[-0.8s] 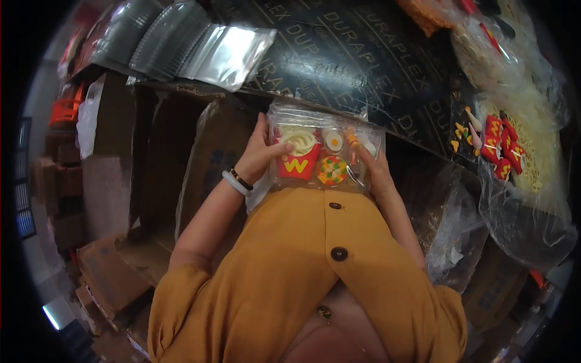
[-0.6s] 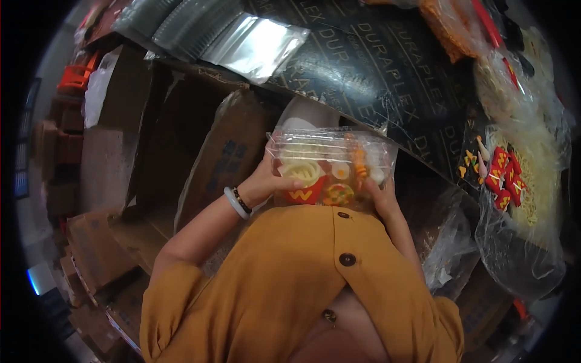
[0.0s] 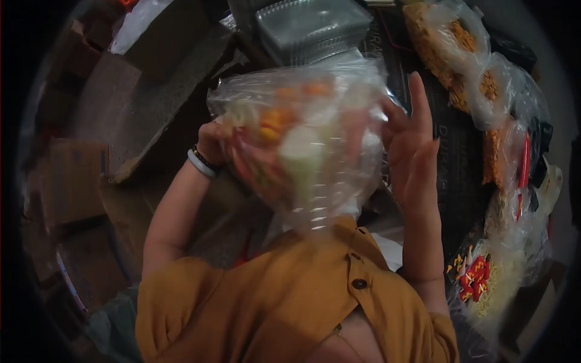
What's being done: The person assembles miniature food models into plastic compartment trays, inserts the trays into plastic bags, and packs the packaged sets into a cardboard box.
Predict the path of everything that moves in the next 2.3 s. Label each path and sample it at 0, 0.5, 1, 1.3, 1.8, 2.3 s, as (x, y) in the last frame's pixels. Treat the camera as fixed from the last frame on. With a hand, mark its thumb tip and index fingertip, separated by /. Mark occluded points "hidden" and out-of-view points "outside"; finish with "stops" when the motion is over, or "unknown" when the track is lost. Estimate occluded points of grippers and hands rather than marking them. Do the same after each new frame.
bagged tray of miniature food models: (298, 143) (250, 145) (271, 162) (279, 168) (271, 150) hidden
left hand: (231, 134)/(268, 108) (231, 148)/(237, 150) (259, 156)/(263, 158) (264, 170)/(264, 171) (269, 143)/(270, 139) (264, 76)/(270, 64)
right hand: (413, 139)/(414, 80) (340, 86)/(358, 69) (398, 129)/(398, 117) (412, 145)/(418, 132) (370, 108)/(383, 97) (372, 85)/(374, 71)

